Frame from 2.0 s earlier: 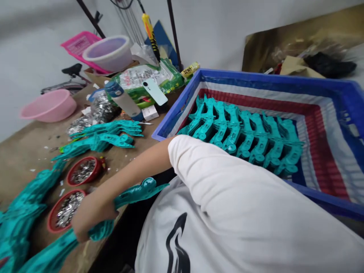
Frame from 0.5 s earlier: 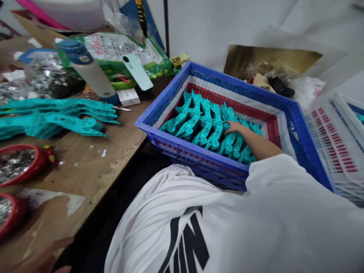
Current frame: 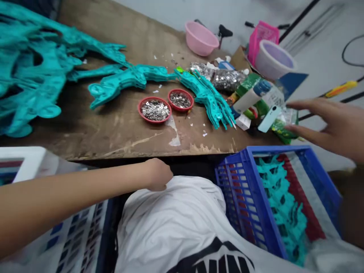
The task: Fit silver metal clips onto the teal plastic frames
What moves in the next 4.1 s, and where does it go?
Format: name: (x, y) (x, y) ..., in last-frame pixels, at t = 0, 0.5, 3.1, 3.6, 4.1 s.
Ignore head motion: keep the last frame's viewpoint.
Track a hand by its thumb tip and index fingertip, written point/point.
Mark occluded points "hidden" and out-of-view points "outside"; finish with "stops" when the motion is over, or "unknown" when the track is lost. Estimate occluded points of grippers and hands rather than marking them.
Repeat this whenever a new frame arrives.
stack of teal plastic frames: (205, 96) (204, 97) (295, 272) hidden hidden
left hand: (161, 186)/(163, 182) (162, 168)/(166, 172) unknown
right hand: (290, 131)/(279, 109) (208, 108)/(200, 95) (292, 237)/(296, 235) (299, 130)/(300, 117) (209, 110)/(213, 92)

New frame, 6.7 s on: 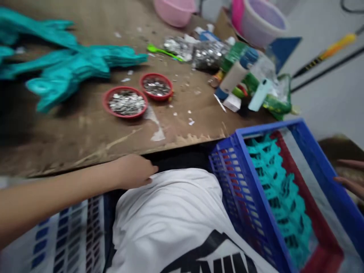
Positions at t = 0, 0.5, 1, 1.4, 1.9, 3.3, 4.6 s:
stack of teal plastic frames: (91, 63) (92, 64) (101, 77) (84, 55) (98, 63) hidden (143, 110)
left hand: (143, 177)/(146, 175) (154, 171)/(159, 173) (166, 172)/(173, 173) (150, 160)/(155, 157) (155, 164)/(163, 161) unknown

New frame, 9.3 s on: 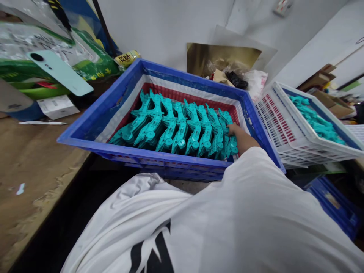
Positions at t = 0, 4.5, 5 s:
right hand: (225, 133)/(227, 129) outside (12, 247)/(1, 267)

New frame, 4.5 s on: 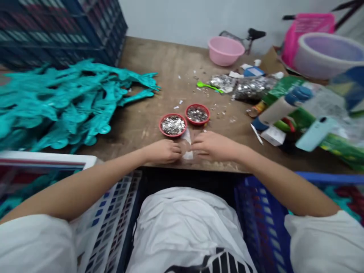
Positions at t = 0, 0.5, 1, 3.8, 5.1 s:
teal plastic frame: hidden (108, 101) hidden (181, 147) (181, 147)
right hand: (194, 158)/(186, 155) (200, 169)/(190, 167) (192, 153)/(182, 136) (205, 134)/(204, 137) (207, 144)/(202, 143)

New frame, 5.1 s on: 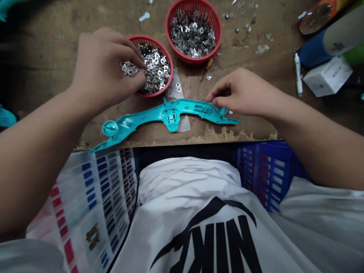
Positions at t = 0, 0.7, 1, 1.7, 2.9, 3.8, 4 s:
teal plastic frame: (171, 114) (174, 117) (173, 116) (174, 111) (173, 120) (165, 121) (162, 120)
silver metal clip: (208, 102) (201, 105) (199, 105) hidden hidden hidden hidden
silver metal clip: (143, 71) (183, 114) (180, 108) (190, 116) (195, 118) (197, 124) (194, 121)
left hand: (147, 67)/(146, 72) (180, 114)/(178, 117) (182, 110)/(175, 110) (189, 122)/(194, 118) (177, 140)/(186, 140) (177, 137)/(193, 129) (177, 134)/(191, 125)
right hand: (213, 105)/(207, 104) (202, 110)/(200, 109) (198, 110)/(198, 110) (188, 114)/(185, 114) (198, 119)/(194, 123) (210, 88)/(196, 78) (209, 88)/(197, 75)

